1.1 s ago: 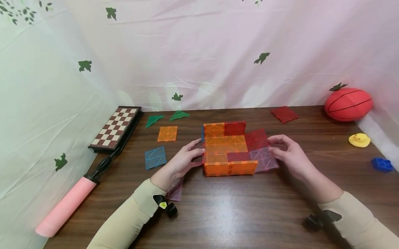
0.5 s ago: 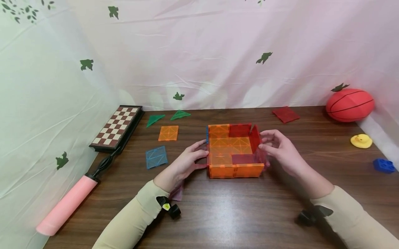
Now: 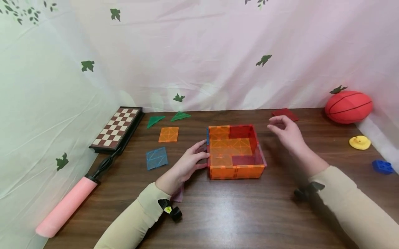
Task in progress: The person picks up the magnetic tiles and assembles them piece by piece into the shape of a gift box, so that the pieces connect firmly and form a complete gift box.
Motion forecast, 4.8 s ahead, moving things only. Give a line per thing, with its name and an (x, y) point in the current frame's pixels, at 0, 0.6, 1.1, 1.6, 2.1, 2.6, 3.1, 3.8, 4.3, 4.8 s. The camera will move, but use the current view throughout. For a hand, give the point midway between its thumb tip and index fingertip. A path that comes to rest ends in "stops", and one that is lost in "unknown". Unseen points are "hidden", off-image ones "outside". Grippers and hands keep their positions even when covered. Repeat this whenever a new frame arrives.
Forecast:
red square magnetic tile: (285, 114) (282, 114) (277, 112) (238, 114) (219, 134) stops
blue square magnetic tile: (156, 158) (156, 158) (156, 158) (156, 158) (156, 158) (156, 158) (156, 158) (160, 157) (179, 142) (237, 131)
left hand: (211, 147) (211, 147) (212, 148) (212, 147) (212, 147) (212, 147) (192, 148) (164, 160) (186, 144) (244, 135)
right hand: (274, 122) (289, 115) (280, 111) (241, 116) (221, 136) (221, 138) (244, 125) (260, 142) stops

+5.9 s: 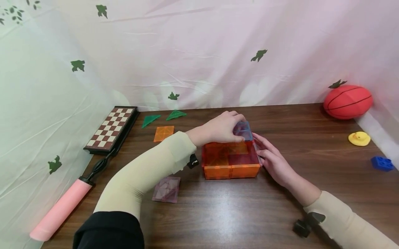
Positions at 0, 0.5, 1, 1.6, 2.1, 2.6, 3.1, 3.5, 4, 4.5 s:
purple square magnetic tile: (166, 190) (166, 190) (166, 190) (179, 173) (214, 155) stops
orange square magnetic tile: (164, 133) (164, 133) (164, 133) (164, 133) (164, 133) (164, 133) (164, 133) (167, 133) (170, 133) (211, 133)
left hand: (248, 131) (201, 142) (170, 192) (182, 177) (218, 160) (221, 160) (190, 131) (172, 133) (175, 133) (217, 136)
right hand: (258, 141) (260, 128) (249, 128) stops

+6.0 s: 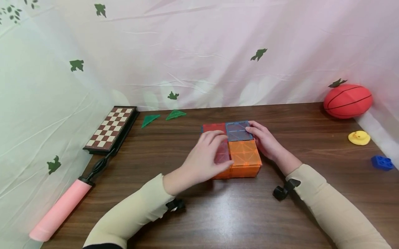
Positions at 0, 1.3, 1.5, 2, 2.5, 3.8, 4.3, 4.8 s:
red square magnetic tile: (214, 128) (214, 128) (214, 128) (214, 128) (216, 132) (232, 130) (233, 130) (239, 134)
blue square magnetic tile: (239, 131) (239, 131) (239, 131) (239, 131) (241, 135) (244, 150) (244, 151) (242, 156)
purple square magnetic tile: (222, 152) (222, 152) (222, 152) (222, 152) (210, 151) (208, 137) (208, 138) (211, 134)
orange square magnetic tile: (244, 153) (244, 153) (244, 153) (244, 153) (240, 157) (219, 159) (219, 159) (214, 156)
left hand: (234, 151) (209, 163) (209, 162) (209, 162) (204, 159) (194, 140) (206, 150) (202, 140)
right hand: (249, 126) (249, 127) (249, 127) (249, 127) (253, 131) (262, 145) (252, 136) (257, 142)

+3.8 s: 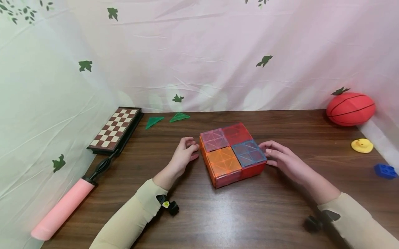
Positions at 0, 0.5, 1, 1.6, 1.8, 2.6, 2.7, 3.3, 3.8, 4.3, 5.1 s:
purple square magnetic tile: (214, 140) (215, 140) (219, 137) (222, 133) stops
green triangular magnetic tile: (153, 121) (153, 121) (153, 121) (157, 120) (157, 120) (155, 123) (160, 123) (213, 137) (220, 141) stops
left hand: (199, 143) (210, 153) (206, 142) (153, 117) (153, 119) (152, 122) (157, 121) (210, 137) (219, 141) stops
right hand: (267, 149) (257, 139) (261, 146) (256, 131) (251, 128) stops

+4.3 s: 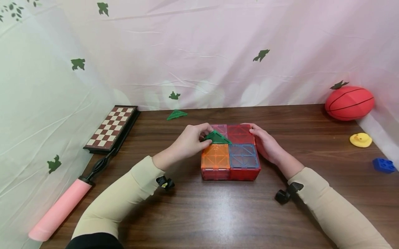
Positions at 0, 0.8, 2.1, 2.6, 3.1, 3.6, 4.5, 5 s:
green triangular magnetic tile: (176, 114) (176, 114) (181, 130) (181, 130) (200, 116) (240, 129) (242, 138) (244, 139)
left hand: (216, 138) (216, 139) (182, 130) (182, 129) (199, 114) (239, 127) (242, 136) (242, 137)

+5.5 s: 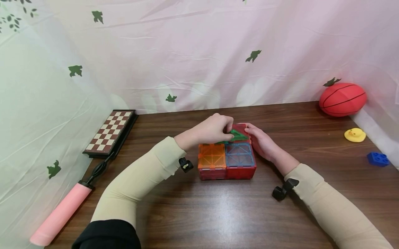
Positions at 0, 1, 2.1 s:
left hand: (234, 135) (238, 137) (206, 119)
right hand: (245, 128) (245, 128) (256, 130)

